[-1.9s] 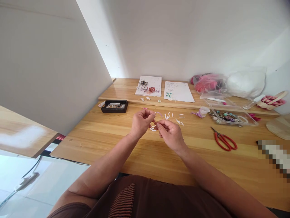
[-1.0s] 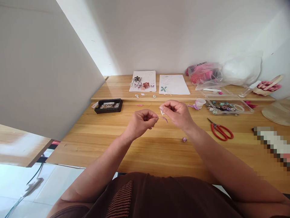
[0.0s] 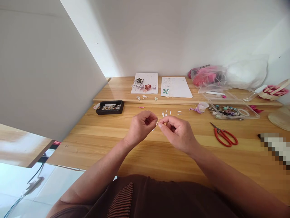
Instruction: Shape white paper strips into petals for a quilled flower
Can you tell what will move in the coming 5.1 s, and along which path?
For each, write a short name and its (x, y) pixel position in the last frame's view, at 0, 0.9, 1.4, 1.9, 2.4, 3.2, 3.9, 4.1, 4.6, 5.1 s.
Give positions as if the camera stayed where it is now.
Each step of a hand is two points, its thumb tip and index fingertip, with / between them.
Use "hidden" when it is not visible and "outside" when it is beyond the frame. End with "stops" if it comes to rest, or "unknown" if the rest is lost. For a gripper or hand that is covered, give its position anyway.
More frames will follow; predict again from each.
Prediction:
thin pink and white paper strip: (158, 122) (155, 113) (157, 114) (159, 119) (160, 110) (157, 113) (156, 113) (156, 113) (159, 116) (153, 108)
left hand: (156, 121)/(156, 122) (153, 114)/(150, 115) (153, 116)/(152, 116) (153, 119)/(155, 121) (159, 112)/(157, 113) (158, 113)/(155, 114) (158, 112)/(155, 115) (157, 112)/(154, 115) (157, 115)/(155, 118) (150, 108)/(148, 110)
right hand: (160, 125)/(160, 128) (152, 126)/(156, 129) (155, 123)/(155, 127) (162, 115)/(162, 119) (160, 106)/(159, 108) (157, 110)/(155, 109) (158, 111)/(155, 109) (157, 110)/(155, 109) (156, 109)/(156, 113) (151, 115)/(152, 118)

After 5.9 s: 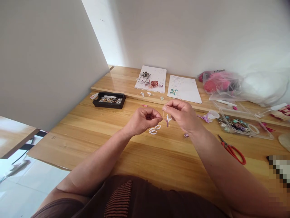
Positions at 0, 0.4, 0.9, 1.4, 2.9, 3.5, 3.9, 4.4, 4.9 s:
thin pink and white paper strip: (166, 121) (157, 109) (164, 121) (164, 119) (165, 115) (162, 110) (159, 107) stops
left hand: (163, 120)/(160, 121) (155, 108)/(152, 110) (161, 119)/(159, 119) (160, 118)/(159, 120) (161, 113)/(159, 116) (158, 110)/(158, 114) (156, 107)/(154, 110) (152, 105)/(151, 108) (153, 105)/(151, 108)
right hand: (163, 108)/(166, 112) (156, 121)/(157, 124) (162, 107)/(164, 111) (159, 118)/(160, 121) (180, 120)/(179, 108) (158, 111)/(159, 114) (157, 110)/(157, 112) (152, 115)/(152, 117) (154, 112)/(154, 116)

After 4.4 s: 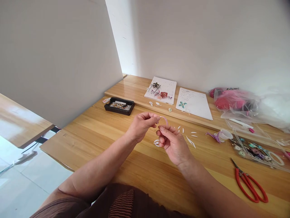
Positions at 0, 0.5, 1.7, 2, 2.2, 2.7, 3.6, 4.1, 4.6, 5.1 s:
thin pink and white paper strip: (164, 119) (166, 119) (172, 131) (164, 119) (161, 119) (173, 134) (163, 123) (171, 136) (163, 119) (173, 141)
left hand: (161, 118)/(159, 120) (162, 118)/(159, 120) (169, 129)/(165, 130) (161, 117)/(159, 119) (159, 118)/(158, 119) (170, 131)/(165, 133) (160, 121)/(158, 121) (168, 133)/(165, 135) (160, 117)/(157, 118) (170, 137)/(166, 137)
right hand: (160, 127)/(160, 129) (162, 125)/(161, 128) (168, 122)/(170, 126) (158, 128)/(159, 132) (159, 130)/(159, 135) (168, 122)/(169, 125) (164, 135)/(164, 139) (173, 123)/(173, 127) (158, 131)/(160, 136) (171, 124)/(173, 129)

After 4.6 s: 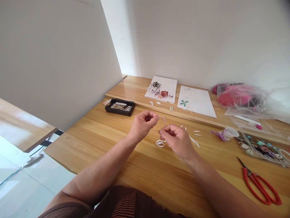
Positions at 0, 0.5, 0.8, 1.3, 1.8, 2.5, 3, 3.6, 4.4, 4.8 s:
thin pink and white paper strip: (164, 119) (175, 141) (169, 124) (169, 133) (168, 122) (175, 140) (163, 119) (170, 127) (176, 143) (168, 122)
left hand: (160, 117)/(158, 118) (172, 137)/(168, 137) (166, 122)/(163, 124) (166, 131)/(163, 132) (165, 119)/(161, 121) (172, 136)/(168, 136) (160, 118)/(158, 119) (168, 125)/(164, 127) (171, 140)/(169, 141) (165, 120)/(160, 122)
right hand: (159, 131)/(161, 136) (172, 123)/(175, 129) (163, 126)/(167, 132) (170, 129)/(171, 134) (162, 129)/(166, 135) (170, 124)/(173, 129) (162, 134)/(165, 140) (166, 125)/(168, 130) (172, 126)/(174, 132) (168, 125)/(168, 127)

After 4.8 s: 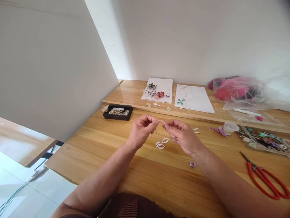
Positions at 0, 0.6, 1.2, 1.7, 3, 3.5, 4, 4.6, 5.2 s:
thin pink and white paper strip: (164, 123) (164, 123) (168, 128) (166, 131) (165, 130) (172, 136) (178, 144) (181, 147) (180, 156)
left hand: (160, 121)/(156, 123) (160, 122)/(158, 125) (164, 126)/(161, 128) (166, 128)/(163, 130) (165, 127)/(163, 129) (171, 134)/(169, 136) (178, 143)/(173, 144) (179, 147)/(174, 147) (182, 154)/(176, 153)
right hand: (164, 126)/(165, 128) (160, 129)/(163, 132) (168, 123)/(166, 124) (166, 127)/(166, 130) (165, 127)/(165, 129) (173, 143)/(173, 134) (176, 154)/(180, 159) (176, 160)/(179, 166) (181, 157)/(182, 161)

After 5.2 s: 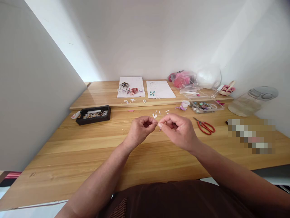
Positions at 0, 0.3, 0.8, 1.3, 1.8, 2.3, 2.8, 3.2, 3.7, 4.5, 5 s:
thin pink and white paper strip: (160, 125) (161, 125) (154, 119) (154, 118) (154, 119) (155, 121) (152, 117) stops
left hand: (160, 124)/(157, 126) (159, 123)/(156, 124) (152, 117)/(150, 120) (152, 116)/(150, 119) (153, 117)/(151, 120) (154, 119)/(153, 121) (150, 115)/(150, 119) (151, 115)/(150, 120) (153, 117)/(152, 120) stops
right hand: (160, 124)/(161, 127) (157, 115)/(159, 117) (157, 128)/(161, 132) (155, 127)/(157, 132) (156, 124)/(158, 127) (154, 120)/(153, 115) (150, 123)/(151, 119) (150, 120)/(151, 119) (152, 117)/(153, 119) stops

